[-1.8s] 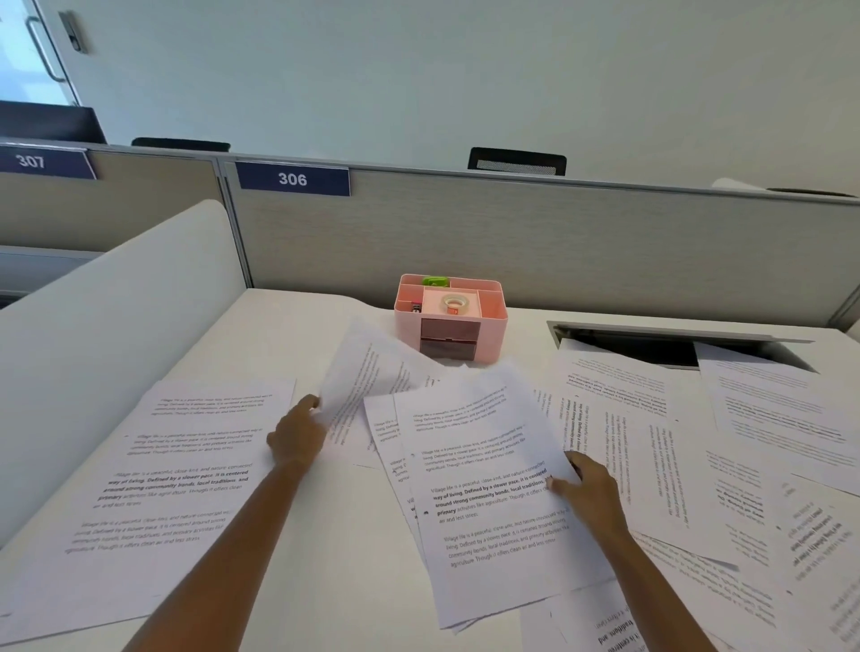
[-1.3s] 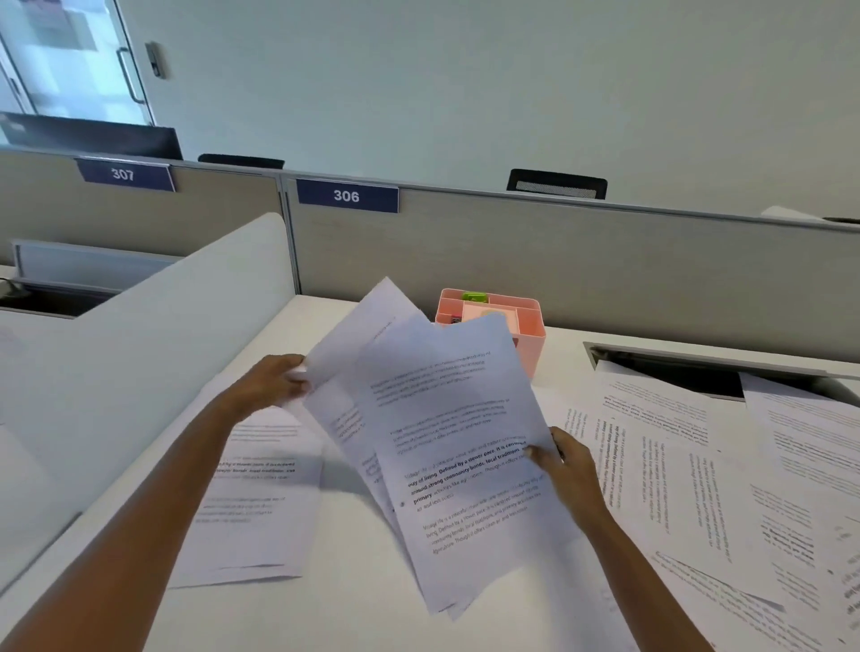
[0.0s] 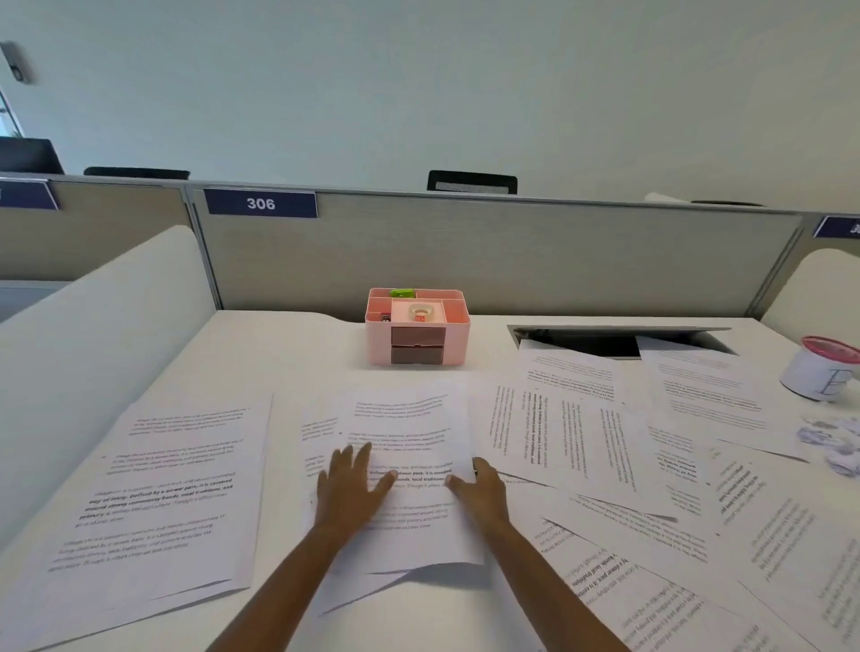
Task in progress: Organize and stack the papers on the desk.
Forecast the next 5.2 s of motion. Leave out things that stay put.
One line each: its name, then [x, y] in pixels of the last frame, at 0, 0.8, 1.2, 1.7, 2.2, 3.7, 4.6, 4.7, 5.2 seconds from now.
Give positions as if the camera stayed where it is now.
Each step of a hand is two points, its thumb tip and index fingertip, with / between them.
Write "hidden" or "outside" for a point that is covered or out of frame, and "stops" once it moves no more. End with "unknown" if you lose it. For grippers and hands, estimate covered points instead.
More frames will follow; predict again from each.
stack of printed sheets: [400, 470] [380, 469] [378, 469] [378, 469] [349, 484] [385, 479] [382, 384] [388, 389] [344, 399]
printed white sheet: [564, 437] [564, 437] [560, 433] [545, 429] [354, 468] hidden hidden hidden hidden
left hand: [390, 468]/[363, 436] [377, 477]/[344, 438] [382, 470]/[344, 436] [373, 468]/[342, 440] [279, 399]/[293, 412] [332, 480]/[310, 471] [321, 389]/[309, 371] [329, 416]/[322, 400] [282, 443]/[273, 436]
right hand: [450, 476]/[458, 472] [509, 454]/[508, 435] [479, 453]/[499, 438] [511, 432]/[502, 415] [421, 501]/[409, 501] [441, 468]/[439, 453] [438, 401]/[456, 376] [432, 417]/[448, 391] [396, 437]/[404, 415]

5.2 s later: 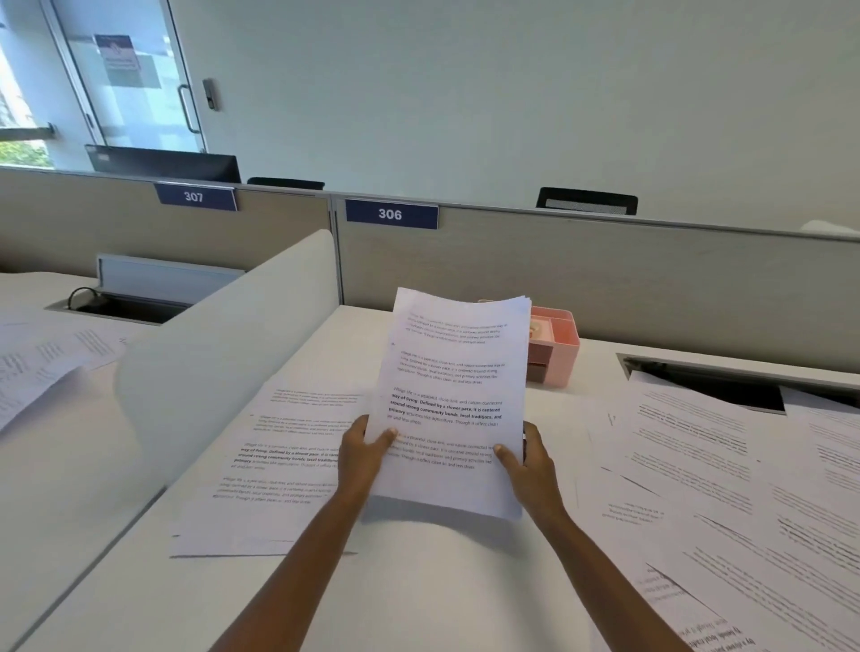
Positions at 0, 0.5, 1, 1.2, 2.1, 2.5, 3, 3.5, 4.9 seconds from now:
stack of printed sheets: [453, 401] [340, 436] [310, 454] [330, 448] [359, 429] stops
bunch of printed sheets: [732, 524] [732, 524] [732, 524] [732, 524] [732, 524] [732, 524] [774, 596] [707, 529] [618, 469]
left hand: [394, 431]/[385, 423] [280, 450]/[268, 446] [248, 480]/[218, 463] [271, 475]/[248, 450] [353, 457]/[364, 435] [523, 515]/[533, 488] [633, 610]/[617, 541] [555, 507]/[537, 463] [541, 485]/[516, 449]
right hand: [498, 446]/[507, 426] [385, 456]/[397, 436] [354, 477]/[376, 465] [373, 472]/[396, 460] [447, 481]/[452, 455] [557, 517]/[546, 495] [677, 604]/[692, 587] [602, 560]/[638, 530] [552, 531]/[582, 515]

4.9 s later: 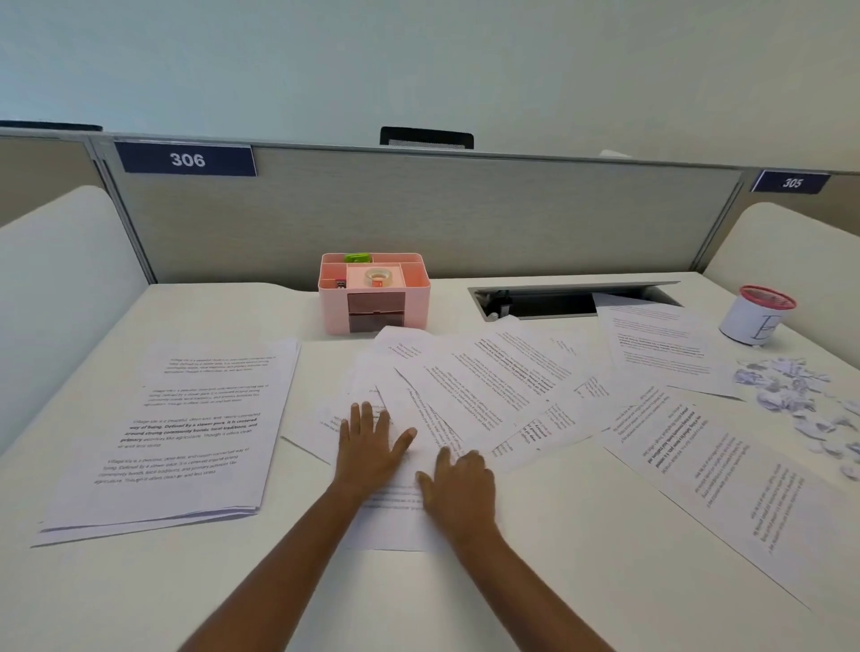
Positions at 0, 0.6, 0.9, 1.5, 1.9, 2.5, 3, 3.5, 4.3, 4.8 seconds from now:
bunch of printed sheets: [450, 410] [439, 420] [442, 419] [443, 419] [447, 418] [430, 424] [436, 428] [429, 427] [416, 440] [414, 436]
left hand: [410, 432]/[382, 403] [407, 441]/[382, 403] [408, 439]/[380, 401] [408, 441]/[377, 402] [369, 431]/[376, 409] [315, 439]/[330, 418] [328, 440]/[319, 432] [317, 442]/[317, 436] [337, 429]/[315, 430] [349, 444]/[327, 434]
right hand: [424, 472]/[451, 447] [476, 439]/[490, 427] [479, 426]/[489, 419] [492, 431]/[487, 412] [454, 457]/[446, 442] [426, 471]/[436, 444] [407, 485]/[435, 446] [450, 430]/[450, 438] [471, 466]/[471, 425] [460, 437]/[490, 428]

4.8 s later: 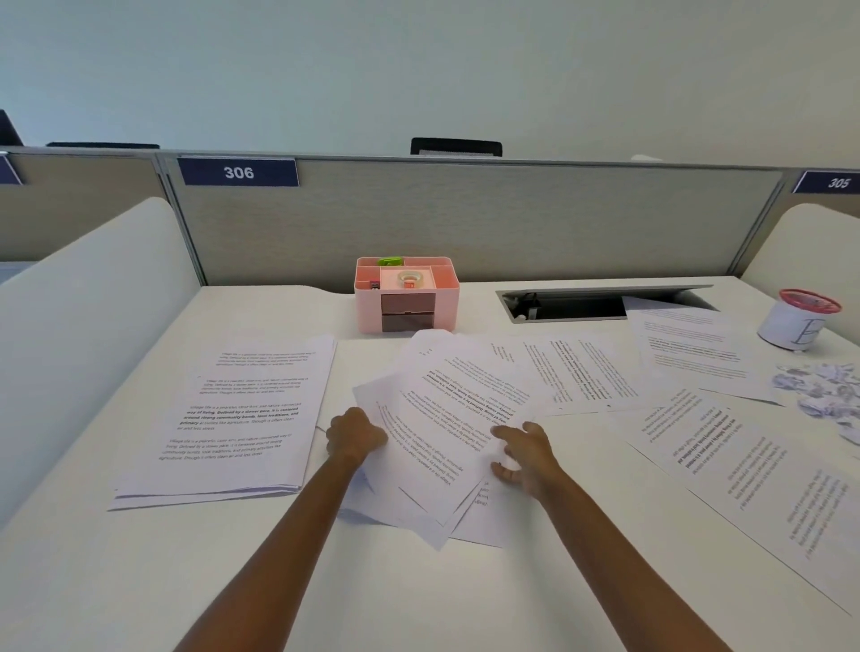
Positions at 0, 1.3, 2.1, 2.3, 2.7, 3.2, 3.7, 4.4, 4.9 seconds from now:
bunch of printed sheets: [443, 428] [499, 314] [468, 328] [464, 339] [466, 353] [444, 399] [438, 374] [367, 365] [252, 406]
left hand: [382, 434]/[361, 424] [400, 346]/[354, 320] [402, 303]/[404, 293] [411, 293]/[398, 266] [417, 386]/[416, 376] [403, 428]/[401, 418] [379, 413]/[375, 395] [301, 395]/[297, 387] [177, 433]/[168, 429]
right hand: [488, 430]/[517, 423] [521, 349]/[535, 332] [530, 319]/[539, 305] [521, 312]/[550, 278] [511, 397]/[523, 373] [515, 437]/[515, 425] [504, 438]/[505, 424] [428, 397]/[431, 385] [314, 432]/[320, 405]

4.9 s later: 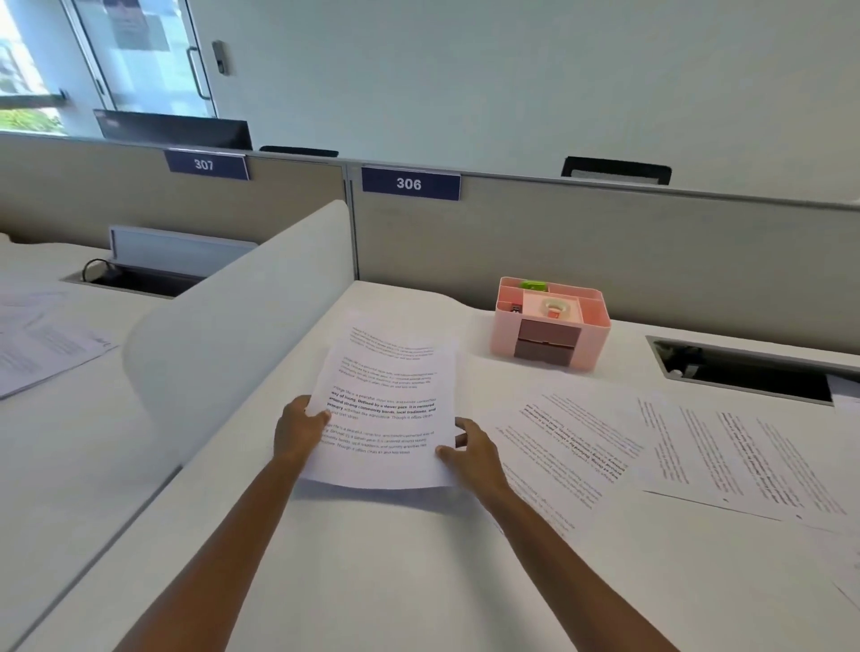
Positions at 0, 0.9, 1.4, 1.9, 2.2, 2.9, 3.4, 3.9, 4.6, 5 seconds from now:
bunch of printed sheets: [386, 403] [364, 418] stops
printed white sheet: [564, 450] [553, 460] [575, 454] [666, 492] [681, 482] [670, 487] [592, 489] [591, 508] [558, 498] [585, 498]
printed white sheet: [726, 454] [726, 454] [726, 454] [726, 454] [726, 454] [726, 454] [728, 471] [699, 454] [699, 459] [697, 417]
left hand: [325, 413]/[318, 406] [482, 460]/[466, 423] [559, 532]/[535, 460] [551, 474]/[518, 432] [593, 480]/[551, 440] [681, 479]/[588, 439] [556, 467]/[526, 425] [549, 490]/[523, 453] [504, 481]/[456, 470] [531, 478]/[492, 464]
right hand: [441, 446]/[448, 420] [530, 499]/[551, 465] [569, 501]/[586, 472] [622, 535]/[628, 514] [664, 527]/[670, 485] [671, 515]/[671, 498] [762, 531]/[767, 499] [707, 514]/[727, 487] [756, 544]/[744, 502] [812, 482]/[790, 451]

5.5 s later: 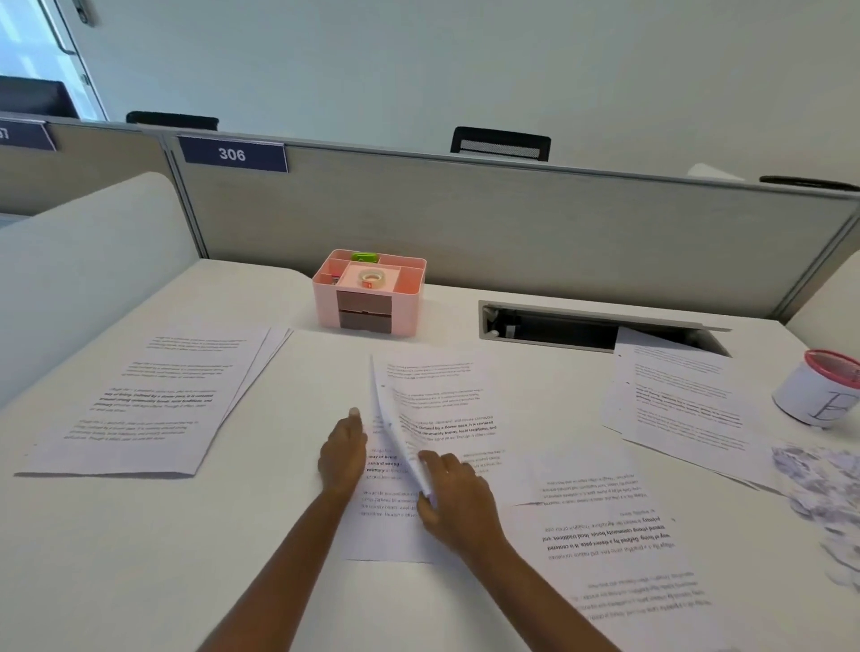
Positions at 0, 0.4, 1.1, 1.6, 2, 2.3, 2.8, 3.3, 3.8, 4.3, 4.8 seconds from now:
printed white sheet: [380, 511] [416, 523] [333, 516] [311, 534] [324, 534] [324, 534] [318, 528] [308, 421] [414, 552] [425, 565] [432, 537]
printed white sheet: [443, 419] [445, 423] [386, 415] [343, 424] [348, 425] [350, 424] [343, 411] [389, 296] [438, 436] [451, 455] [472, 385]
printed white sheet: [611, 551] [634, 548] [577, 487] [528, 467] [524, 470] [524, 470] [490, 461] [437, 461] [523, 436] hidden hidden
left hand: [354, 412]/[360, 425] [388, 444]/[366, 407] [330, 443]/[308, 408] [311, 436]/[264, 421] [298, 446]/[268, 435] [301, 444]/[263, 428] [301, 424]/[286, 417] [335, 315]/[329, 295] [386, 429]/[383, 416] [411, 444]/[385, 424] [415, 419]/[412, 391]
right hand: [422, 489]/[421, 447] [495, 472]/[528, 449] [438, 470]/[463, 436] [437, 476]/[432, 475] [463, 472]/[495, 442] [461, 472]/[492, 441] [437, 475]/[461, 438] [438, 498]/[424, 448] [536, 432]/[529, 434] [471, 458]/[512, 433] [491, 444]/[513, 432]

